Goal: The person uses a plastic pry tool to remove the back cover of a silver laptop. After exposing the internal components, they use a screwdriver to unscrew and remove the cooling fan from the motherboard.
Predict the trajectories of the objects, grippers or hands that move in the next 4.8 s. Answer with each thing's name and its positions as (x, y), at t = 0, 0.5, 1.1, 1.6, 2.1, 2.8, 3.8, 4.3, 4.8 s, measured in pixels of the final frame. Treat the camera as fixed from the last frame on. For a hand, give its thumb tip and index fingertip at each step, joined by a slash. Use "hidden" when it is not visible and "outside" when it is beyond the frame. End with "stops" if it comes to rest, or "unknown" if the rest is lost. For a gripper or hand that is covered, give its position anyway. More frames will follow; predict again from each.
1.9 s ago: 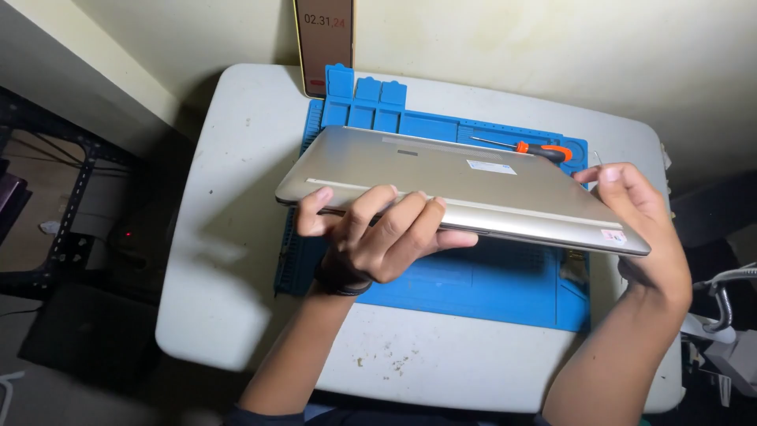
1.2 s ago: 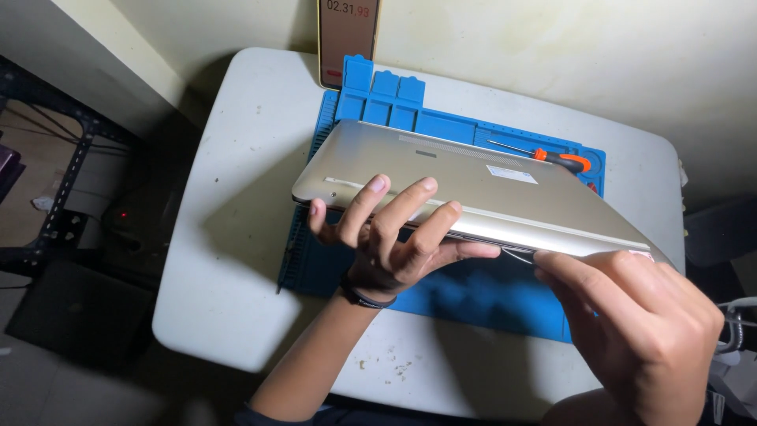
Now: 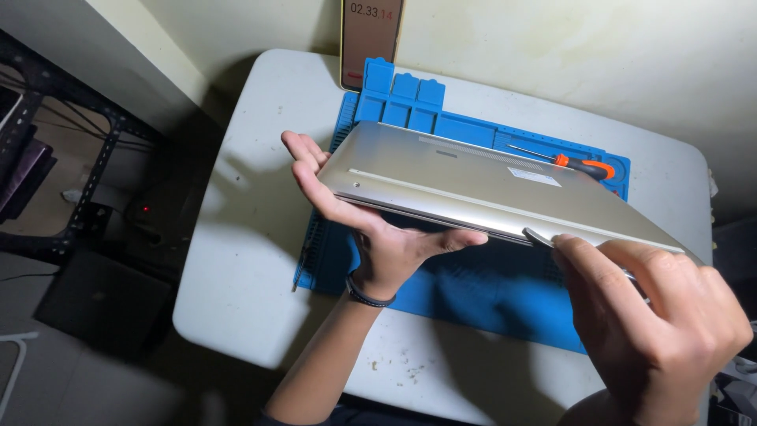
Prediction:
silver laptop: (494, 199) (492, 198) (484, 197) (487, 201) (488, 198) (523, 192) (540, 191) (532, 188) (518, 186)
thin flat pry tool: (597, 264) (601, 289) (588, 287) (588, 287) (587, 289) (680, 296) (708, 292) (677, 284) (628, 275)
left hand: (478, 240)/(298, 165) (475, 225)/(479, 236) (444, 234)/(288, 166) (447, 237)/(292, 162) (449, 234)/(295, 161) (461, 229)/(310, 159) (472, 240)/(326, 165) (469, 227)/(331, 169) (434, 206)/(345, 162)
right hand: (571, 236)/(569, 239) (580, 272)/(580, 253) (574, 267)/(566, 240) (581, 274)/(571, 248) (547, 235)/(548, 245) (624, 241)/(590, 243) (640, 234)/(599, 243) (604, 222)/(588, 237) (613, 220)/(590, 236)

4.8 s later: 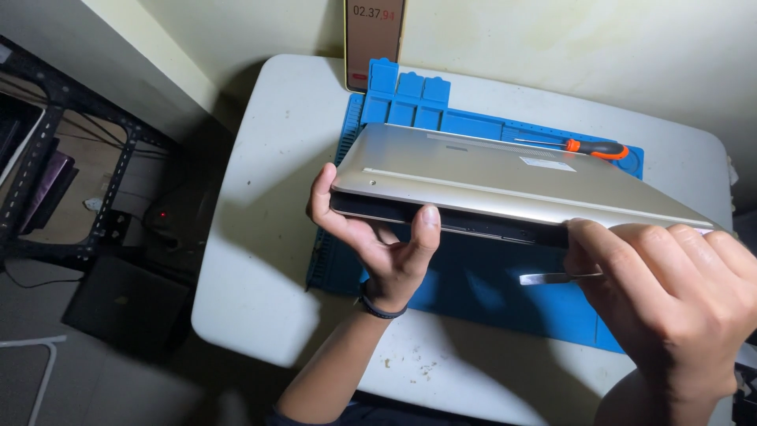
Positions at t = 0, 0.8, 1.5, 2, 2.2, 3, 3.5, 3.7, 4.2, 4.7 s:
silver laptop: (509, 187) (502, 179) (505, 178) (512, 178) (513, 176) (518, 174) (510, 181) (509, 180) stops
thin flat pry tool: (627, 275) (614, 254) (618, 267) (611, 263) (606, 259) (630, 248) (587, 236) (577, 230) (533, 218) (528, 215)
left hand: (423, 210)/(333, 169) (421, 198)/(331, 161) (420, 197)/(331, 161) (424, 200)/(337, 164) (423, 197)/(338, 163) (421, 194)/(343, 160) (434, 206)/(338, 167) (426, 204)/(335, 162) (390, 207)/(334, 164) (376, 195)/(329, 160)
right hand: (609, 218)/(587, 235) (631, 236)/(566, 221) (600, 229)/(555, 225) (603, 233)/(546, 220) (597, 218)/(540, 218) (628, 234)/(542, 221) (581, 204)/(512, 222) (538, 197)/(492, 217) (494, 184)/(449, 202) (478, 180)/(440, 194)

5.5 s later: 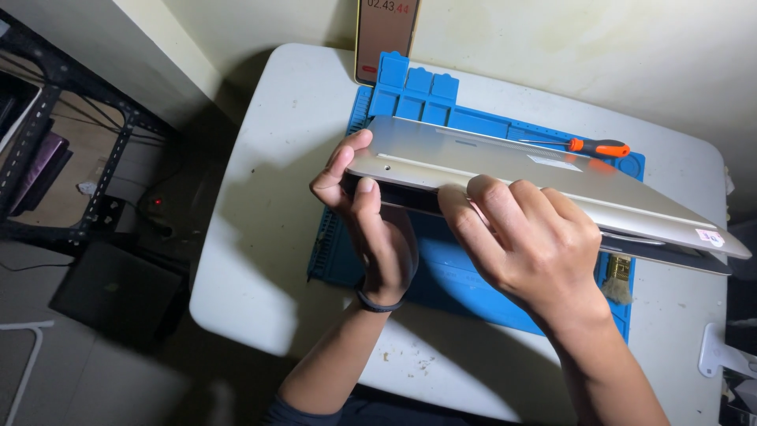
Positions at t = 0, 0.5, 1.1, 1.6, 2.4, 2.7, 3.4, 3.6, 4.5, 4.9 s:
silver laptop: (520, 180) (516, 184) (507, 194) (505, 194) (509, 198) (509, 195) (508, 192) stops
thin flat pry tool: (544, 219) (546, 229) (539, 239) (540, 245) (515, 243) (516, 240) (511, 246) (515, 242) (517, 232) (543, 246)
left hand: (368, 187)/(355, 157) (364, 184)/(353, 157) (373, 192)/(361, 163) (371, 193)/(359, 165) (378, 203)/(366, 175) (377, 197)/(367, 172) (379, 199)/(368, 175) (389, 210)/(366, 185) (392, 211)/(364, 188) (391, 216)/(363, 191)
right hand: (495, 186)/(462, 200) (471, 187)/(456, 201) (479, 205)/(468, 209) (480, 208)/(473, 217) (459, 217)/(440, 214) (451, 197)/(439, 210) (461, 208)/(434, 206) (472, 207)/(437, 211) (469, 204)/(442, 218) (514, 215)/(462, 227)

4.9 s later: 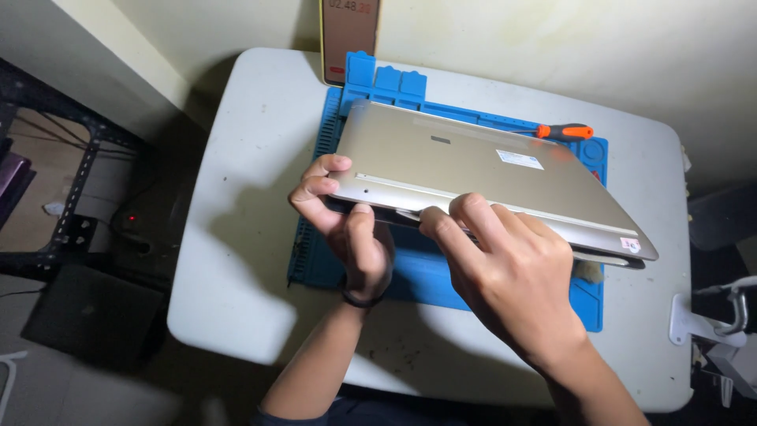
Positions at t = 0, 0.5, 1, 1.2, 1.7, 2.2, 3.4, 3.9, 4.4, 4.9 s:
silver laptop: (475, 183) (488, 182) (489, 181) (490, 178) (491, 179) (489, 178) (483, 168) (488, 166) stops
thin flat pry tool: (515, 238) (562, 271) (569, 254) (570, 251) (570, 251) (600, 272) (651, 285) (677, 283) (663, 303) (693, 273)
left hand: (366, 217)/(335, 195) (368, 215)/(339, 193) (410, 206)/(339, 191) (414, 202)/(308, 157) (459, 209)/(448, 178) (455, 206)/(429, 160) (436, 203)/(411, 175) (438, 205)/(415, 182) (442, 206)/(419, 185) (446, 208)/(423, 185)
right hand: (484, 209)/(436, 224) (519, 225)/(486, 228) (495, 195)/(478, 206) (495, 187)/(480, 199) (533, 198)/(481, 193) (542, 198)/(508, 200) (639, 263)/(554, 215) (651, 252)/(578, 233) (632, 247)/(593, 270) (654, 249)/(601, 248)

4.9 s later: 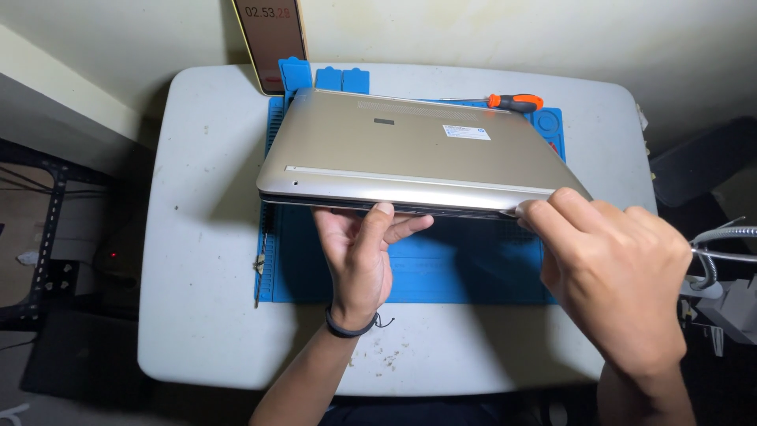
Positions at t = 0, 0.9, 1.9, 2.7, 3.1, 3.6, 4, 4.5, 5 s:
silver laptop: (422, 156) (406, 166) (412, 180) (441, 156) stops
thin flat pry tool: (627, 237) (482, 204) (487, 217) (514, 168) (529, 173) (637, 227) (678, 235) (704, 193) (706, 203)
left hand: (383, 207)/(357, 187) (382, 206)/(345, 174) (382, 225)/(332, 199) (424, 205)/(411, 185) (437, 192)/(419, 181) (426, 190)/(425, 187) (423, 186)/(423, 186) (425, 192)/(424, 189) (496, 218)/(516, 193)
right hand: (590, 218)/(541, 224) (400, 185)/(403, 175) (405, 204)/(413, 182) (439, 138)/(437, 156) (460, 134)/(442, 154) (562, 179)/(552, 193) (677, 206)/(604, 213) (656, 153)/(599, 192) (654, 158)/(595, 190)

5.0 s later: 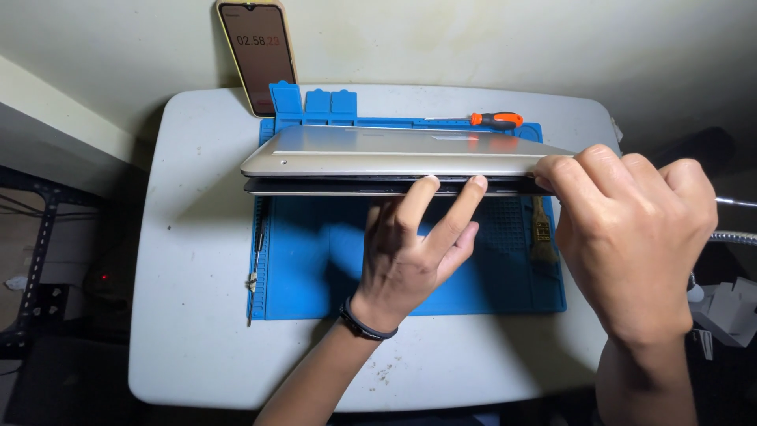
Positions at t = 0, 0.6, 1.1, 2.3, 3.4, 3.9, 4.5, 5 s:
silver laptop: (416, 159) (419, 156) (419, 152) (419, 150) (403, 151) stops
thin flat pry tool: (645, 188) (668, 192) (667, 178) (676, 184) (565, 172) (561, 175) (557, 186) (543, 189)
left hand: (467, 213)/(479, 187) (462, 202)/(482, 183) (454, 199)/(477, 179) (454, 199)/(475, 178) (454, 204)/(475, 182) (455, 204)/(476, 181) (440, 206)/(457, 177) (364, 161)/(364, 172)
right hand: (599, 150)/(550, 182) (656, 175)/(590, 178) (629, 147)/(585, 179) (648, 185)/(619, 179) (510, 152)/(513, 155) (530, 143)/(505, 152) (516, 146)/(505, 144) (528, 136)/(509, 140)

